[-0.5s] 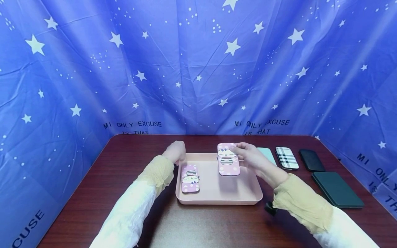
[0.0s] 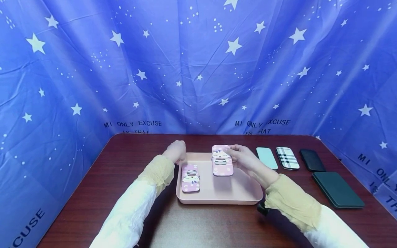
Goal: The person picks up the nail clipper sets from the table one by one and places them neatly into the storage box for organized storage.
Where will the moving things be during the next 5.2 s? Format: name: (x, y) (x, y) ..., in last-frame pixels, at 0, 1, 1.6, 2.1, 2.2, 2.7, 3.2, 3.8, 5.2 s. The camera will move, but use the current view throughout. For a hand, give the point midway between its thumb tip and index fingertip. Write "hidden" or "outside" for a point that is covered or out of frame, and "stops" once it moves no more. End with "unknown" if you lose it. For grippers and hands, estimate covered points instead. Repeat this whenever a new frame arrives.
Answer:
pink cartoon nail clipper case: (222, 161) (213, 171) (212, 175) stops
right hand: (230, 150) (221, 161) (220, 165) (220, 166) (220, 166) (219, 169) (218, 170) (220, 171) (221, 168)

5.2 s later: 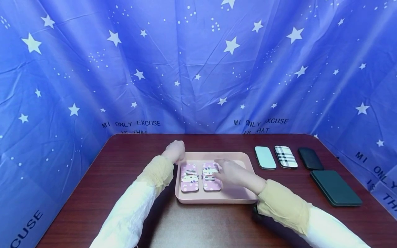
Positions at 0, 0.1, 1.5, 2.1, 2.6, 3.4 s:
right hand: (219, 167) (219, 167) (259, 138) (291, 133) (306, 137) (327, 146)

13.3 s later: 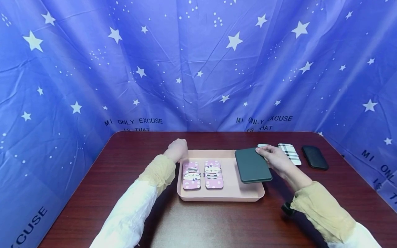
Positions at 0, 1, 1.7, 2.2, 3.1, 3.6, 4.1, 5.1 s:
large dark green nail clipper case: (252, 165) (241, 170) (238, 172) (238, 173) (238, 173) stops
right hand: (262, 151) (250, 155) (248, 156) (248, 157) (239, 163) (239, 166) (240, 169) (240, 169)

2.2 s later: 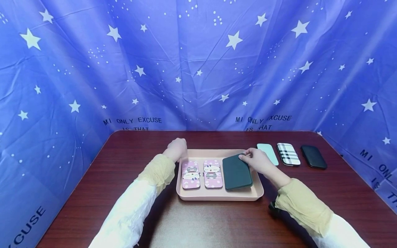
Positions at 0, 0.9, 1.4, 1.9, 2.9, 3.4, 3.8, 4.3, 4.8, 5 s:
right hand: (247, 157) (238, 162) (238, 165) (239, 168) (239, 169) (235, 156) (243, 138) (257, 126) (265, 127) (266, 128)

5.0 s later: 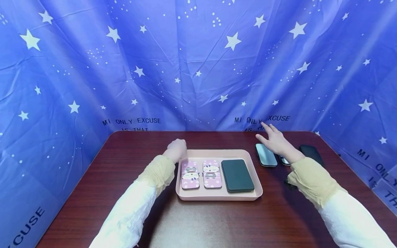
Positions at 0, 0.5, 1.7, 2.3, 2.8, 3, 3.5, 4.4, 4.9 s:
right hand: (265, 129) (270, 136) (272, 150) (272, 150) (275, 150) (275, 149) (275, 149) (276, 146) (271, 145)

